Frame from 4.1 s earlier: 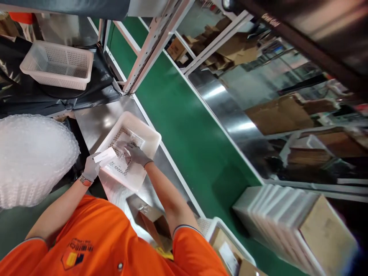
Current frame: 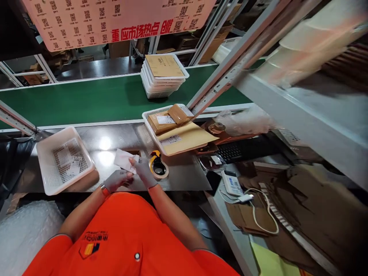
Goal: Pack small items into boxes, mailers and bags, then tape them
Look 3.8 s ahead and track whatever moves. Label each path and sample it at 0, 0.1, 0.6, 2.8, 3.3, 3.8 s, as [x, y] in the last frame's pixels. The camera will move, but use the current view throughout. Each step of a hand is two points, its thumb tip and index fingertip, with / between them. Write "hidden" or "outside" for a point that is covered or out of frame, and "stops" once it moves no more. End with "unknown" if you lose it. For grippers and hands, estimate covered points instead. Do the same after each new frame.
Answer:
small white pouch: [125, 160] [129, 163] [132, 166] [177, 177] [153, 177] [134, 172]
left hand: [133, 172]/[131, 176] [131, 173]/[130, 175] [131, 164]/[131, 167] [174, 165]/[168, 166] [147, 165]/[144, 167] [127, 166]/[127, 166]

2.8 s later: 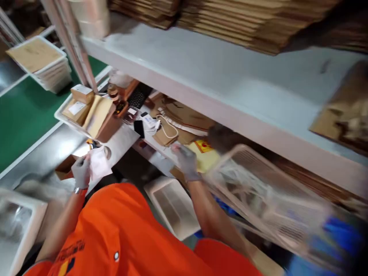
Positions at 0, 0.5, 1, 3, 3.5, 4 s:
small white pouch: [98, 161] [82, 179] [72, 185] hidden hidden hidden
small brown cardboard box: [66, 167] [66, 167] [66, 167] [73, 180] [75, 180] [82, 180]
yellow and black tape dispenser with tape roll: [95, 146] [95, 146] [95, 146] [95, 146] [95, 146] [89, 159]
left hand: [88, 156]/[89, 158] [67, 176]/[71, 176] [63, 185]/[64, 184] [74, 181]/[70, 181] [68, 178]/[71, 180] [77, 177]/[79, 178]

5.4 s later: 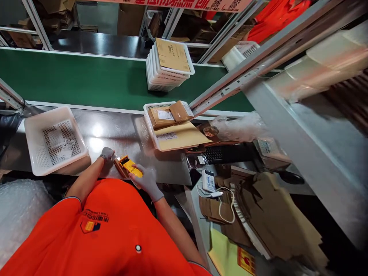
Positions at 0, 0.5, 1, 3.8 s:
yellow and black tape dispenser with tape roll: [130, 168] [130, 168] [133, 170] [158, 164]
left hand: [117, 151]/[114, 154] [118, 157]/[117, 159] [122, 157]/[116, 161] unknown
right hand: [129, 172]/[130, 166] [129, 172]/[130, 165] [137, 183]/[137, 175] unknown

